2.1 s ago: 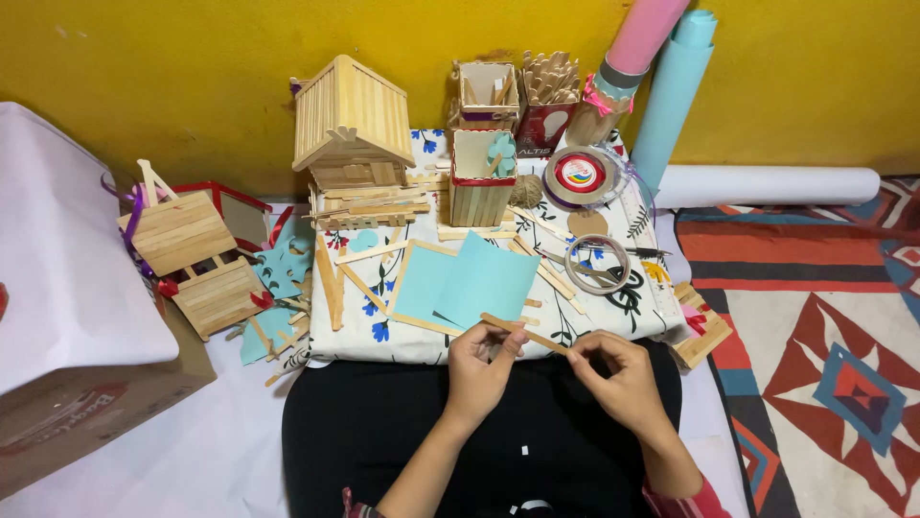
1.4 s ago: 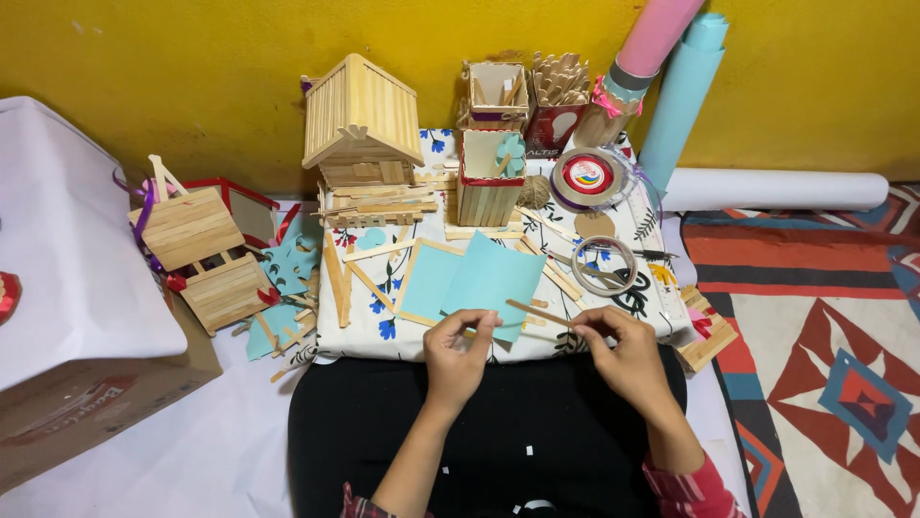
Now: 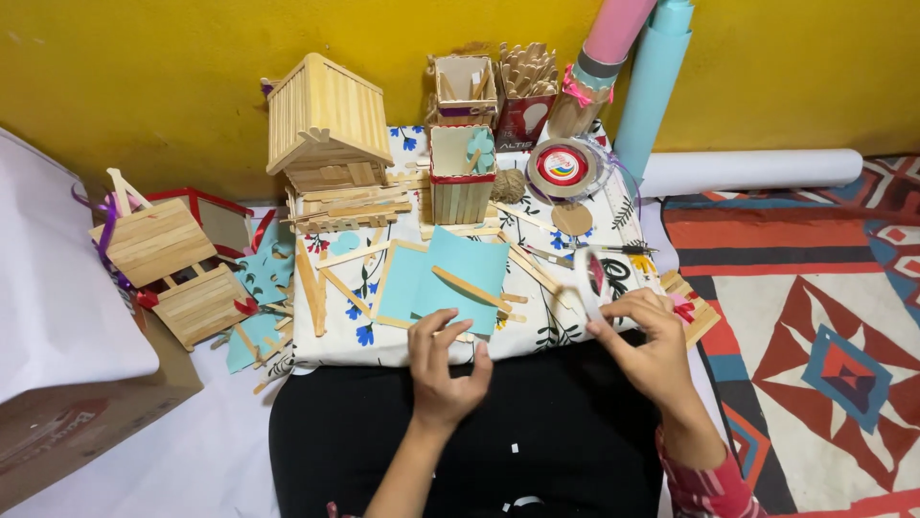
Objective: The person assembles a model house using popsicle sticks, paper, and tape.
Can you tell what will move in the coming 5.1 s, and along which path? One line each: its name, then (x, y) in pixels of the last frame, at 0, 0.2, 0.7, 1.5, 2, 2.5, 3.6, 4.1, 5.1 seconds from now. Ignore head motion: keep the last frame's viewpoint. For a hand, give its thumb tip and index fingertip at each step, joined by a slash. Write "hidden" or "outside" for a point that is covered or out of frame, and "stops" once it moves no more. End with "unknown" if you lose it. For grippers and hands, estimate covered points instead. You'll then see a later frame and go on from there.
white tape roll: (591, 285) (540, 369) (499, 365) (503, 383) (514, 381) (533, 379) (519, 322) (535, 326) (527, 345)
black-handled scissors: (604, 269) (604, 269) (604, 269) (604, 269) (604, 269) (604, 269) (604, 269) (604, 269) (602, 337)
left hand: (483, 340)/(471, 320) (539, 376)/(551, 338) (460, 337)/(487, 341) (523, 396)/(515, 373) (519, 400)/(517, 386) (434, 378)/(436, 355) (537, 355)/(478, 299) (541, 361)/(540, 325) (530, 362)/(524, 317)
right hand: (588, 324)/(595, 318) (551, 382)/(544, 378) (537, 400)/(511, 361) (542, 374)/(537, 368) (539, 383)/(529, 372) (581, 365)/(559, 354) (536, 370)/(536, 362) (556, 347)/(555, 329) (631, 376)/(633, 333)

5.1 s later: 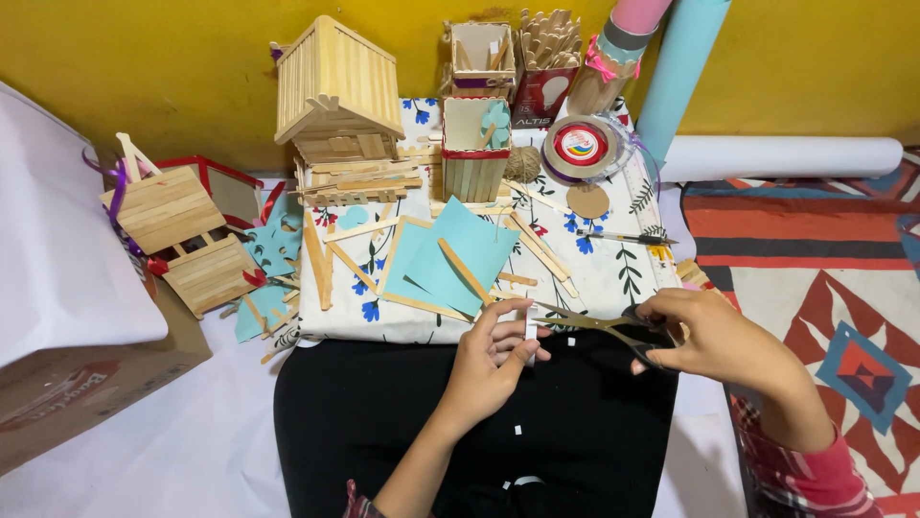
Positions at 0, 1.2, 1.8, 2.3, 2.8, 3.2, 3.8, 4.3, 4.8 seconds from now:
wooden popsicle stick: (467, 272) (467, 272) (467, 272) (467, 272) (467, 272) (467, 272) (457, 286) (424, 255) (454, 246)
white tape roll: (530, 331) (545, 343) (543, 352) (574, 279) (606, 238) stops
black-handled scissors: (609, 327) (617, 260) (615, 269) stops
left hand: (533, 349)/(529, 303) (538, 357)/(524, 306) (543, 366)/(533, 308) (529, 344)/(492, 276) (451, 264)/(435, 255) (441, 259)/(439, 252) (464, 283)/(450, 265) (433, 253)/(422, 251) (428, 254)/(434, 254)
right hand: (637, 368)/(643, 324) (637, 288)/(658, 289) (540, 325)/(545, 322) (585, 311)/(623, 268) (510, 263)/(526, 223) (480, 291)/(476, 238) (463, 259)/(481, 218) (458, 274)/(472, 214) (497, 234)/(517, 204)

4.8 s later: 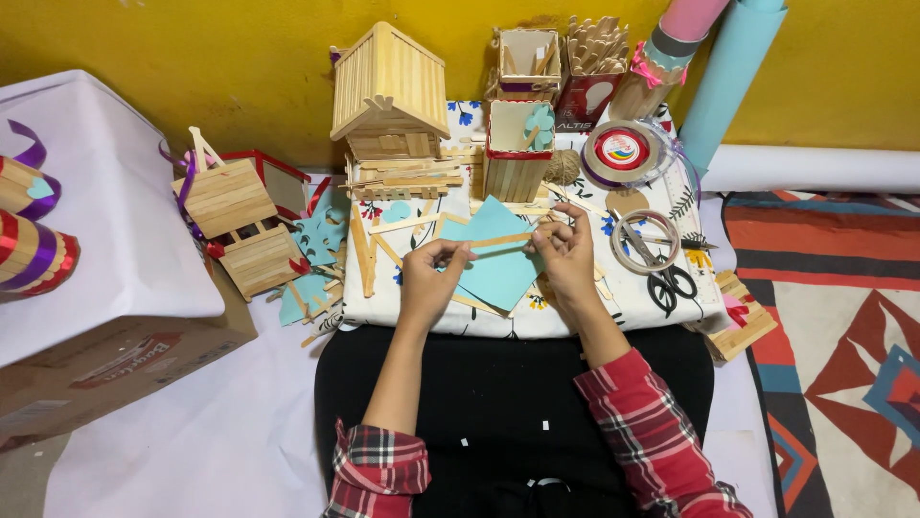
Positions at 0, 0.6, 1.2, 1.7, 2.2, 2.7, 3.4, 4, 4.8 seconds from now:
wooden popsicle stick: (496, 242) (490, 250) (490, 250) (490, 255) (489, 254) (481, 249) (493, 253) (483, 255) (470, 256)
white tape roll: (645, 240) (645, 240) (645, 240) (645, 240) (645, 240) (645, 240) (645, 227) (501, 255) (493, 245)
left hand: (469, 250)/(475, 250) (475, 255)/(483, 258) (476, 255)/(484, 260) (481, 261)/(484, 264) (481, 257)/(478, 264) (452, 234)/(438, 227) (464, 254)/(467, 256) (475, 246)/(480, 249) (484, 265)/(457, 246)
right hand: (535, 234)/(556, 205) (492, 253)/(493, 252) (490, 254)/(493, 253) (489, 261)/(499, 261) (489, 255)/(491, 251) (499, 255)/(499, 247) (623, 243)/(631, 246) (534, 260)/(517, 257) (529, 265)/(512, 238)

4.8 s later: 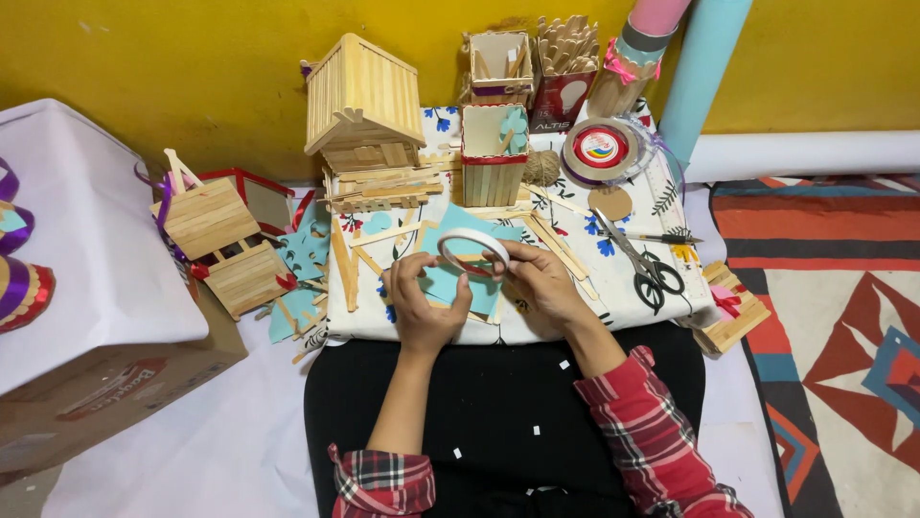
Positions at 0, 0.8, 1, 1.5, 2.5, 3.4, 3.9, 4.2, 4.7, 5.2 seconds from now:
white tape roll: (473, 252) (460, 242) (463, 242) (463, 242) (454, 245) (456, 246) (456, 246) (464, 243) (477, 254) (516, 239)
black-handled scissors: (641, 263) (641, 263) (641, 263) (641, 263) (550, 267) (546, 257) (536, 253) (546, 252) (617, 260) (623, 268)
left hand: (465, 273)/(435, 256) (478, 276)/(474, 269) (475, 276)/(473, 266) (474, 279)/(470, 258) (468, 275)/(467, 262) (471, 276)/(468, 262) (472, 276)/(471, 262) (469, 278)/(466, 265) (469, 279)/(469, 269) (465, 275)/(464, 262)
right hand: (510, 270)/(492, 244) (480, 275)/(480, 257) (484, 271)/(481, 267) (491, 272)/(486, 269) (578, 281)/(580, 258) (582, 267)/(574, 243) (574, 259)/(563, 238) (583, 257)/(575, 236) (646, 283)/(645, 278) (534, 271)/(530, 266)

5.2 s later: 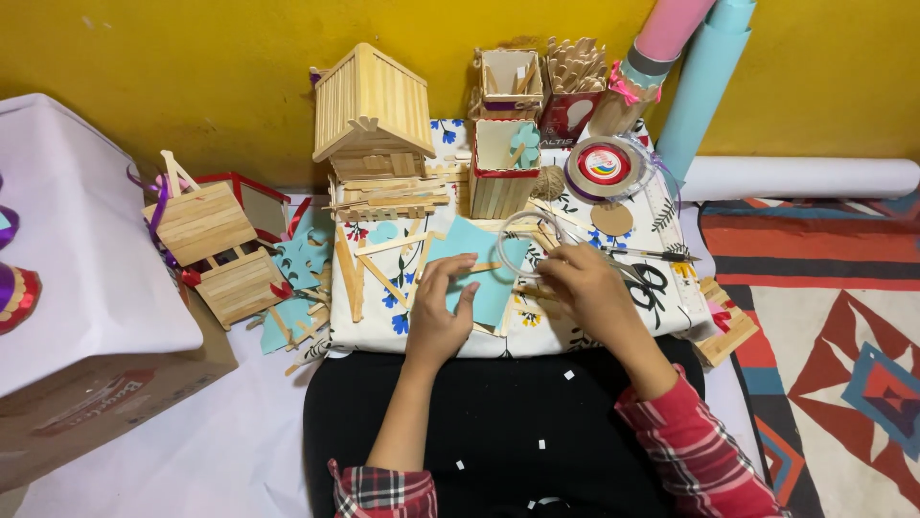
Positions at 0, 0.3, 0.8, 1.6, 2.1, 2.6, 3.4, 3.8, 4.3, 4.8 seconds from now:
wooden popsicle stick: (476, 268) (470, 269) (467, 274) (475, 274) (476, 267) (482, 263) (483, 282) (489, 289) (482, 288) (466, 273)
white tape roll: (528, 245) (617, 235) stops
light blue paper square: (479, 266) (474, 267) (471, 259) (469, 258) (466, 257) (468, 248) stops
left hand: (475, 279)/(475, 266) (457, 270)/(470, 269) (464, 272)/(476, 270) (470, 280)/(489, 268) (460, 275)/(461, 270) (481, 277)/(481, 280) (469, 274)/(468, 277) (460, 278)/(465, 280) (459, 274)/(462, 280) (465, 275)/(464, 273)
right hand: (542, 277)/(538, 271) (604, 268)/(604, 261) (478, 277)/(479, 269) (483, 268)/(487, 267) (495, 255)/(509, 230) (481, 268)/(500, 230) (490, 283)/(492, 242) (538, 237)/(539, 224) (629, 209)/(612, 205) (479, 267)/(479, 267)

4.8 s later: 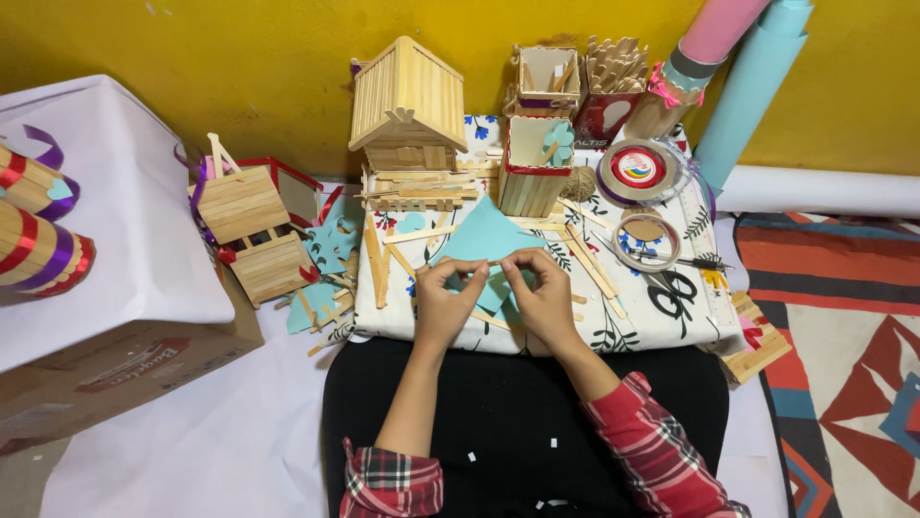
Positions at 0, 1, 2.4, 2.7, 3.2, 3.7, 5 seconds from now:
wooden popsicle stick: (489, 268) (513, 252) (468, 264) stops
left hand: (487, 271)/(486, 268) (491, 273)/(492, 269) (496, 274)/(495, 270) (494, 269)/(485, 288) (491, 268)/(484, 289) stops
right hand: (501, 263)/(502, 263) (498, 269)/(503, 269) (505, 267)/(499, 262) (500, 274)/(501, 263) (499, 281)/(497, 270) stops

